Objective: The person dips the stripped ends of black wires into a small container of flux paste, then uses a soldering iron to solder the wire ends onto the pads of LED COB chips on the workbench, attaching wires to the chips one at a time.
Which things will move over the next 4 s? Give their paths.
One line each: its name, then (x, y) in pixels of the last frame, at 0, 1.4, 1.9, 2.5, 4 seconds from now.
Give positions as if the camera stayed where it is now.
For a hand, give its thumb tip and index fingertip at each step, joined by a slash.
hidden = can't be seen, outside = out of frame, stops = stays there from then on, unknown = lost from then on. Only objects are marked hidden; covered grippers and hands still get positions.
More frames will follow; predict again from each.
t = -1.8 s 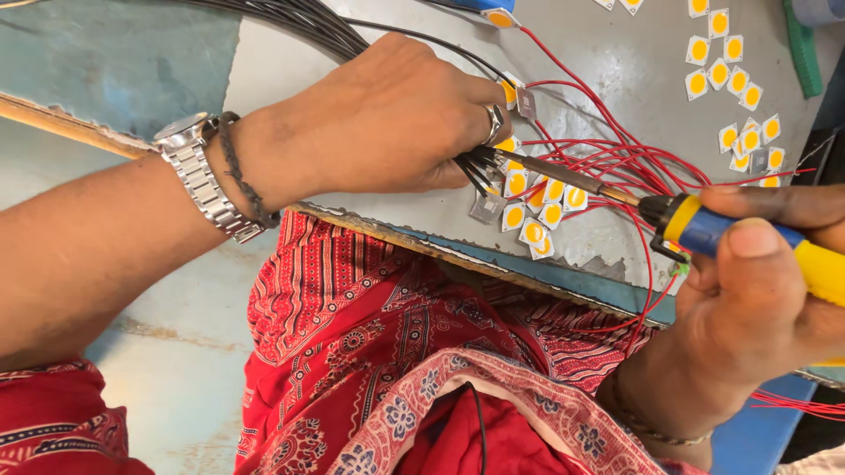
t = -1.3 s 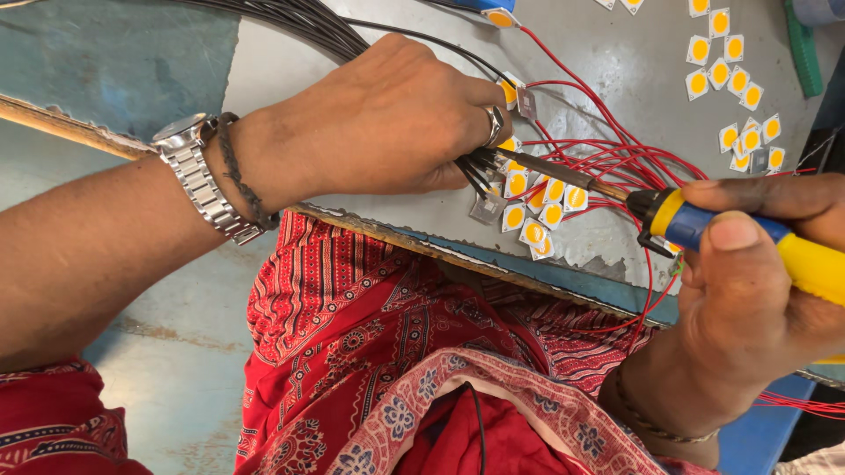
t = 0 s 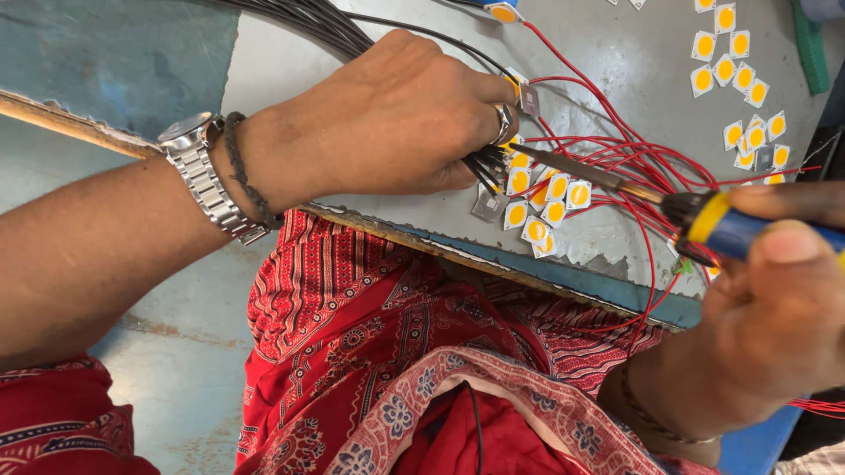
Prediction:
yellow and blue soldering iron: (706, 219) (611, 123) (611, 124) (612, 122) (704, 231)
bundle of black wires: (341, 34) (296, 7) (303, 12) (319, 20) (346, 26)
white and yellow LED chip: (510, 148) hidden (520, 123) stops
left hand: (457, 161)/(465, 132) (478, 147)/(484, 108) (465, 153)/(479, 123) (464, 172)/(480, 140) (464, 178)/(469, 146)
right hand: (786, 236)/(753, 228) (540, 182)/(570, 157) (545, 184)/(570, 161) (534, 189)/(573, 164) (776, 238)/(752, 245)

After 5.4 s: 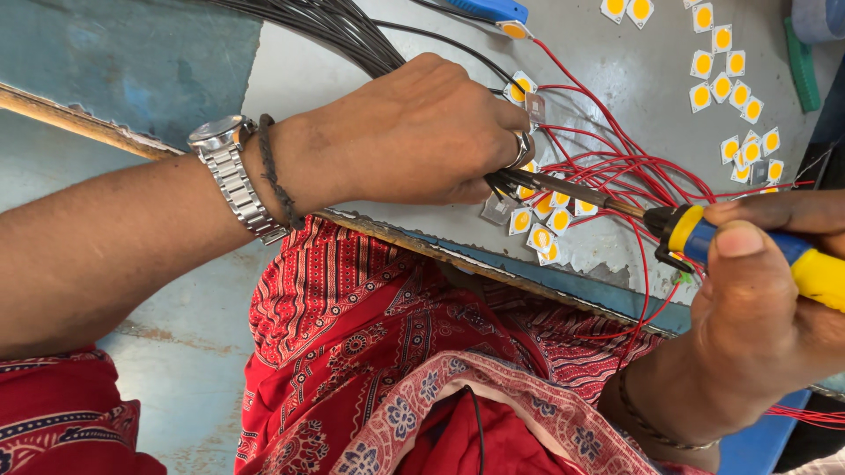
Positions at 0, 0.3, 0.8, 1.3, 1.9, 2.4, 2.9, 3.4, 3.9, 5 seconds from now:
yellow and blue soldering iron: (685, 228) (744, 238) (816, 174) (580, 138) (578, 192) (566, 174) (686, 217) (611, 170) (730, 240) (632, 256)
bundle of black wires: (363, 42) (366, 43) (362, 38) outside (271, 82) (276, 82) (286, 88) (287, 84) (292, 85) (299, 92)
white and yellow LED chip: (526, 191) (526, 191) (526, 191) (526, 191) (526, 191) (526, 191) (500, 185) (496, 190) (493, 185) (490, 181)
left hand: (474, 184)/(478, 157) (475, 181)/(480, 154) (481, 162)/(488, 138) (521, 45)/(495, 34) (441, 227)/(452, 194) (439, 221)/(452, 191) (440, 217)/(456, 187) (444, 211)/(458, 181) (444, 216)/(438, 187) (443, 220)/(441, 187)
right hand: (748, 229)/(730, 237) (801, 249)/(777, 239) (821, 258)/(775, 239) (495, 201)/(540, 171) (500, 232)/(542, 221) (487, 224)/(530, 202) (660, 259)/(692, 221) (533, 221)/(578, 199) (770, 301)/(760, 255) (689, 256)/(701, 245)

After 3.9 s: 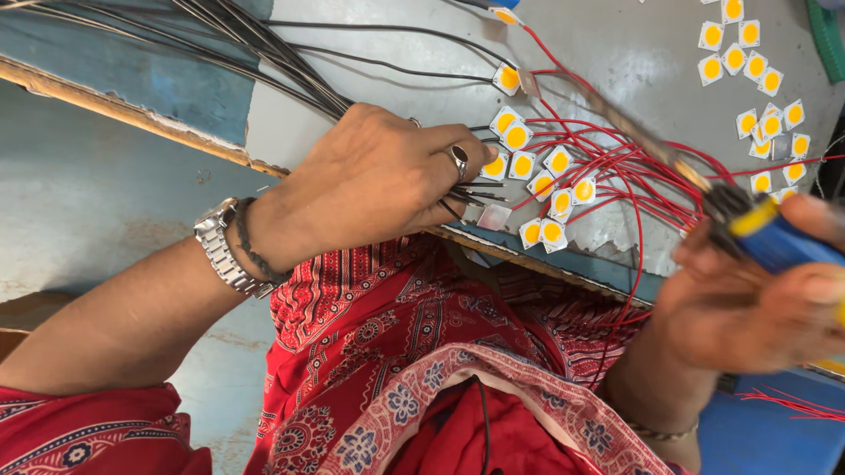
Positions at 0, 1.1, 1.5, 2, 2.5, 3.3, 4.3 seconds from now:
yellow and blue soldering iron: (753, 220) (643, 237) (644, 235) (658, 244) (676, 245) (558, 173) (554, 168)
bundle of black wires: (301, 77) (309, 84) (310, 83) (312, 86) (311, 86) (270, 59) (309, 87)
white and yellow LED chip: (494, 165) (494, 163) (495, 164) (496, 164) (496, 166) (501, 140) (488, 170)
left hand: (451, 203)/(444, 174) (450, 207)/(447, 174) (449, 211)/(440, 180) (450, 209)/(477, 158) (447, 209)/(447, 175) (441, 152)/(451, 126) (417, 237)/(429, 209)
right hand: (798, 282)/(787, 236) (701, 233)/(717, 223) (703, 230)/(717, 216) (711, 244)/(729, 221) (739, 253)/(759, 219) (493, 210)/(527, 196) (499, 212)/(538, 195)

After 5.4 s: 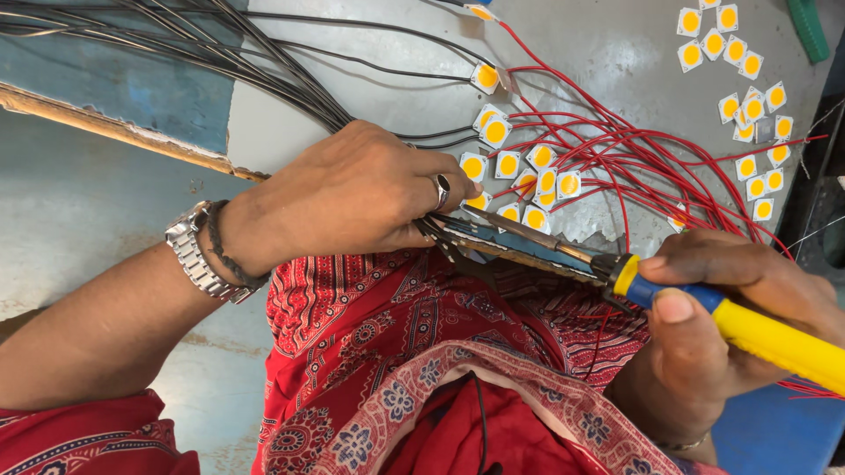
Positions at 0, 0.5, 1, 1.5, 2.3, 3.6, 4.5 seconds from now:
yellow and blue soldering iron: (626, 276) (618, 281) (615, 277) (620, 285) (628, 284) (563, 132) (574, 122)
bundle of black wires: (304, 90) (306, 91) (308, 94) (308, 91) (311, 96) (273, 66) (274, 73)
white and yellow LED chip: (477, 202) (478, 203) (479, 203) (480, 201) (480, 202) hidden (463, 145)
left hand: (429, 236)/(451, 195) (440, 237)/(456, 195) (438, 236)/(469, 189) (440, 233)/(466, 193) (442, 233)/(456, 198) (452, 139)/(462, 111) (448, 213)/(450, 187)
right hand: (672, 290)/(670, 271) (656, 296)/(665, 274) (647, 289)/(659, 270) (637, 291)/(650, 270) (652, 295)/(668, 272) (511, 189)/(545, 162) (506, 193)/(552, 154)

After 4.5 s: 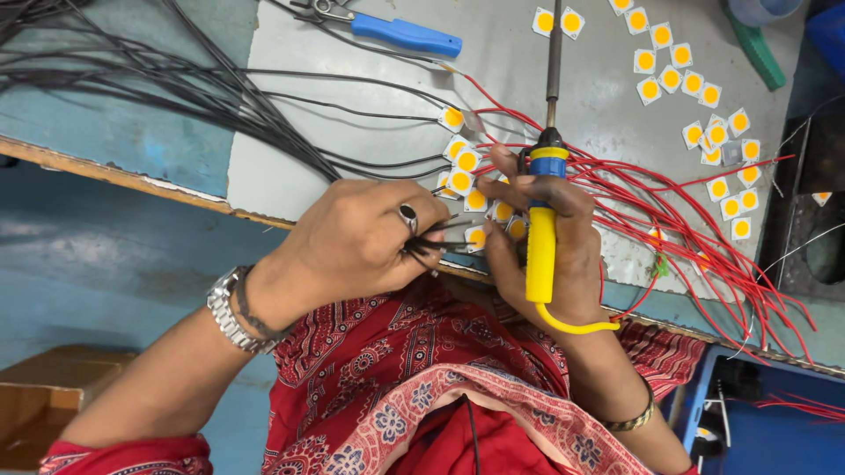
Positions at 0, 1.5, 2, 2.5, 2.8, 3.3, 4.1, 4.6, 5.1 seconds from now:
yellow and blue soldering iron: (548, 154) (774, 280) (638, 273) (603, 274) (595, 274) (601, 274) (626, 276) (571, 192) (535, 178)
bundle of black wires: (271, 125) (272, 146) (274, 145) (273, 148) (272, 145) (269, 142) (268, 144) (270, 139) (273, 139)
left hand: (436, 244)/(436, 219) (448, 244)/(446, 237) (446, 242)/(451, 229) (443, 245)/(448, 233) (444, 244)/(450, 232) (452, 248)/(450, 228) (458, 252)/(448, 231) (437, 233)/(441, 211) (430, 236)/(444, 217)
right hand: (492, 222)/(528, 185) (776, 325)/(758, 321) (663, 280)/(674, 279) (613, 272)/(632, 274) (598, 274)/(616, 267) (612, 279)/(628, 271) (638, 288)/(659, 262) (533, 244)/(559, 212) (477, 236)/(518, 204)

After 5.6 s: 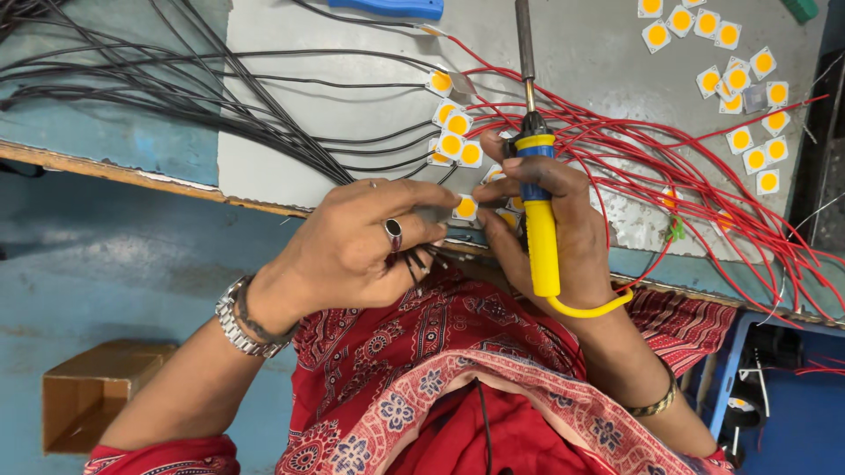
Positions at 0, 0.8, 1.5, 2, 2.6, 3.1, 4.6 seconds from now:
yellow and blue soldering iron: (535, 142) (565, 161) (655, 265) (618, 268) (633, 261) (607, 264) (626, 259)
bundle of black wires: (280, 129) (279, 139) (291, 143) stops
left hand: (427, 247)/(432, 235) (433, 242)/(423, 237) (440, 238)/(438, 224) (439, 236)/(438, 226) (436, 234)/(440, 221) (433, 237)/(440, 222) (433, 239)/(449, 212)
right hand: (484, 213)/(519, 169) (514, 213)/(551, 169) (697, 278)/(698, 266) (634, 270)/(650, 254) (639, 269)/(645, 249) (624, 264)/(634, 243) (643, 260)/(656, 241)

